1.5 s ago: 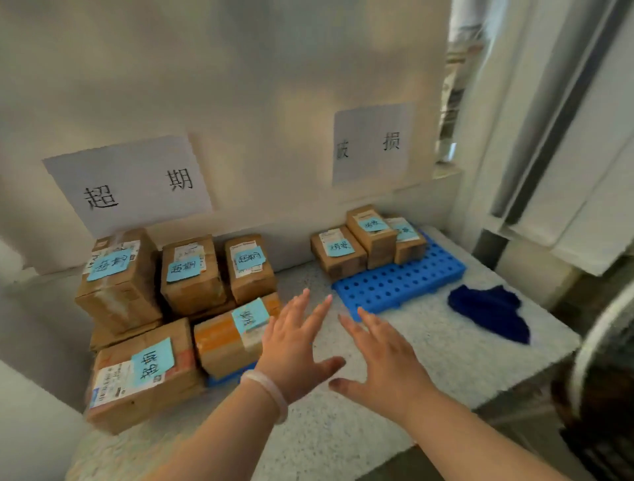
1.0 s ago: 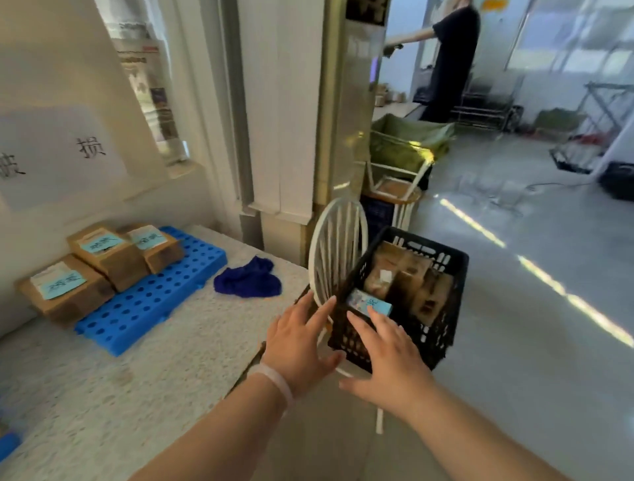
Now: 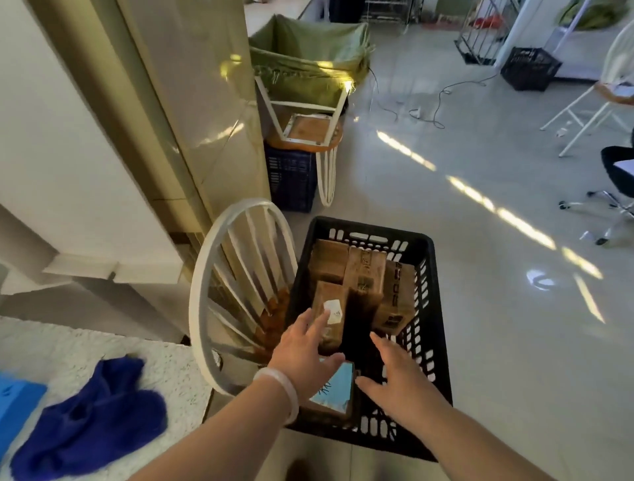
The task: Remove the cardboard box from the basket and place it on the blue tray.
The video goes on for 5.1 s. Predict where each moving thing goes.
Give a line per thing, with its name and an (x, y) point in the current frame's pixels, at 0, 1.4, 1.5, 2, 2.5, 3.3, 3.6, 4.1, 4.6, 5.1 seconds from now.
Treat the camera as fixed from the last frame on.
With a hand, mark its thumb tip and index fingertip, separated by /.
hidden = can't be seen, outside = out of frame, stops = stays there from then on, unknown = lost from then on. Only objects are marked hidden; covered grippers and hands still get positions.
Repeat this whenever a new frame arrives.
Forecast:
wide cardboard box with red writing and blue 超期 note: (330, 310) (379, 265) (388, 259) (406, 267) (401, 278) (394, 278) (400, 291) (371, 287) (247, 411) hidden
left hand: (342, 348)/(327, 303) (372, 274)/(328, 243) (385, 270)/(334, 240) (408, 272)/(336, 256) (385, 291)/(334, 253) (358, 276)/(309, 272) (366, 311)/(306, 284) (372, 317)/(281, 322) (229, 475)/(151, 444) unknown
right hand: (354, 374)/(371, 327) (402, 269)/(420, 249) (411, 263)/(433, 245) (450, 242)/(452, 245) (443, 263)/(440, 238) (438, 261)/(432, 241) (448, 241)/(440, 229) (382, 307)/(410, 231) (272, 410)/(278, 298) unknown

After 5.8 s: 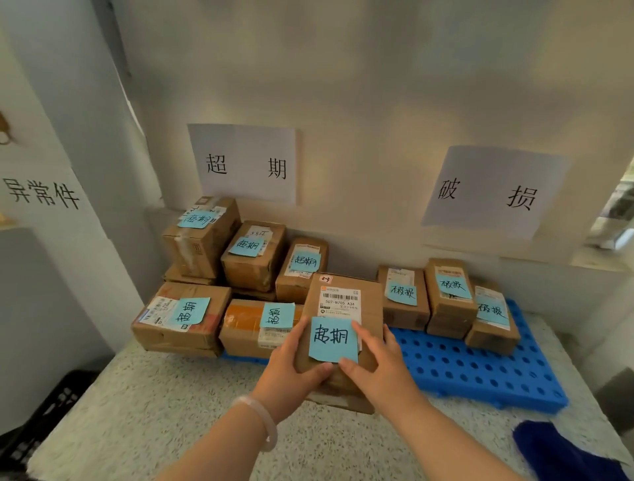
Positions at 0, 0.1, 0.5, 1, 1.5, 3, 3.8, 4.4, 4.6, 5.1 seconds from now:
wide cardboard box with red writing and blue 超期 note: (342, 335) (336, 319) (295, 267) (253, 230) (246, 228) (246, 228) hidden hidden hidden hidden
left hand: (334, 364)/(308, 314) (325, 345)/(300, 300) (285, 288)/(262, 256) (248, 253)/(229, 226) (240, 248)/(226, 226) (302, 352)/(303, 295) unknown
right hand: (339, 359)/(351, 319) (332, 341)/(342, 304) (294, 287)/(304, 258) (252, 245)/(264, 224) (246, 261)/(254, 235) (289, 372)/(310, 313) unknown

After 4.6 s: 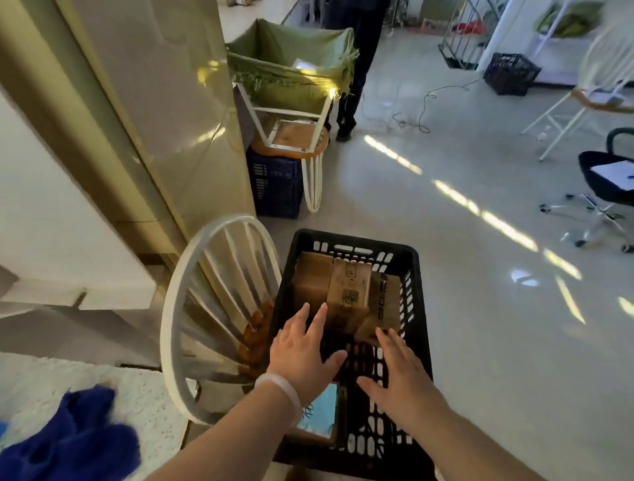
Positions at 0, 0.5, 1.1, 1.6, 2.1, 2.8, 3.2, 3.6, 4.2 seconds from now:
cardboard box with printed symbols and blue 破损 note: (349, 295) (349, 295) (351, 299) (356, 302) (350, 301) (352, 253) (362, 261) (357, 256) (278, 277)
left hand: (344, 346)/(322, 298) (354, 304)/(337, 280) (350, 304)/(326, 287) (353, 313)/(329, 287) (357, 268)/(331, 262) (368, 273)/(307, 242) (344, 271)/(317, 251) (346, 284)/(314, 236) (301, 343)/(224, 280)
right hand: (355, 372)/(379, 322) (356, 301)/(369, 274) (363, 303)/(377, 288) (372, 301)/(380, 296) (373, 269)/(372, 290) (334, 310)/(366, 250) (379, 275)/(409, 245) (362, 282)/(389, 238) (291, 322)/(289, 258)

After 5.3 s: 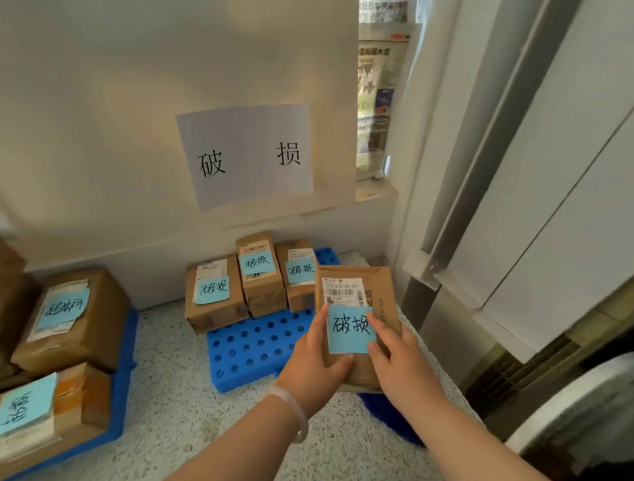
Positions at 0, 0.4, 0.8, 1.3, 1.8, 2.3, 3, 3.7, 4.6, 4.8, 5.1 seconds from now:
cardboard box with printed symbols and blue 破损 note: (357, 323) (370, 305) (358, 302) (353, 288) (349, 276) (341, 262) (342, 267) stops
left hand: (354, 352)/(326, 300) (367, 319)/(340, 275) (358, 311)/(333, 278) (359, 322)/(348, 290) (358, 307)/(345, 284) (347, 296)/(337, 268) (398, 368)/(398, 314) outside outside outside outside
right hand: (368, 337)/(366, 307) (382, 297)/(382, 281) (369, 290)/(366, 276) (365, 297)/(367, 275) (356, 314)/(358, 280) (346, 299)/(350, 261) (397, 372)/(408, 315) outside outside outside outside

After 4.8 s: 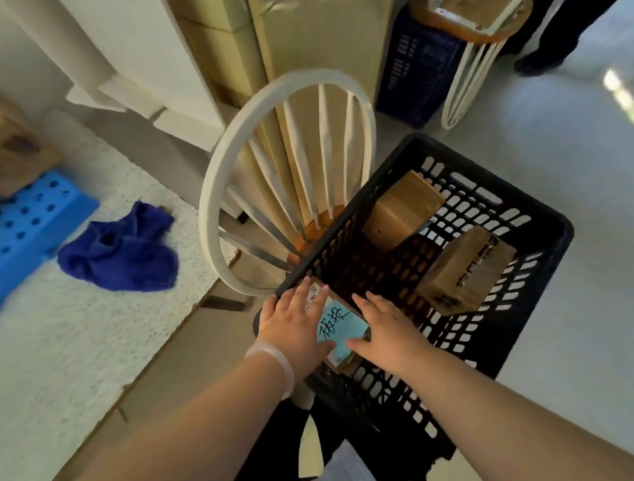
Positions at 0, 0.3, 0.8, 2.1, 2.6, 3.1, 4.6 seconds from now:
small cardboard box with blue-striped label and blue 破损 note: (335, 325) (332, 319) (347, 318) (83, 232) outside outside outside
left hand: (336, 334)/(325, 277) (342, 340)/(327, 289) (352, 343)/(335, 289) (141, 283)/(62, 182) outside outside (179, 329)/(141, 244)
right hand: (344, 335)/(354, 288) (336, 338)/(346, 291) (348, 342)/(372, 296) (125, 268)/(90, 187) outside outside (167, 346)/(187, 263)

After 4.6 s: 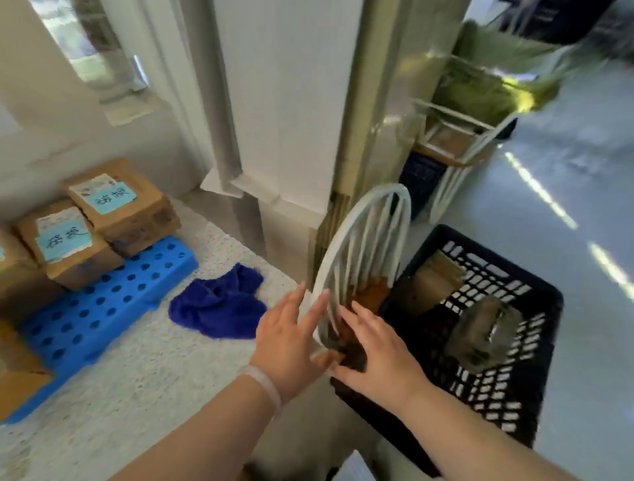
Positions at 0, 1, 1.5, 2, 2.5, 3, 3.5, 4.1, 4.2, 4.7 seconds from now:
flat cardboard box with red corner sticker and blue 破损 note: (396, 384) (396, 384) (405, 394) (434, 365) (510, 311) (521, 247) (445, 235) (173, 272) (127, 281) (40, 261)
left hand: (340, 348)/(327, 283) (405, 390)/(386, 349) (400, 387)/(381, 338) (420, 349)/(397, 319) (487, 301)/(463, 275) (492, 248)/(462, 236) (423, 255)/(395, 240) (185, 306)/(111, 244) (140, 310)/(61, 254) (48, 286)/outside
right hand: (328, 364)/(339, 301) (417, 389)/(427, 358) (420, 399)/(438, 376) (446, 364)/(474, 342) (535, 292)/(578, 258) (531, 266)/(608, 207) (432, 264)/(475, 194) (185, 299)/(178, 226) (141, 303)/(129, 232) (70, 272)/(42, 224)

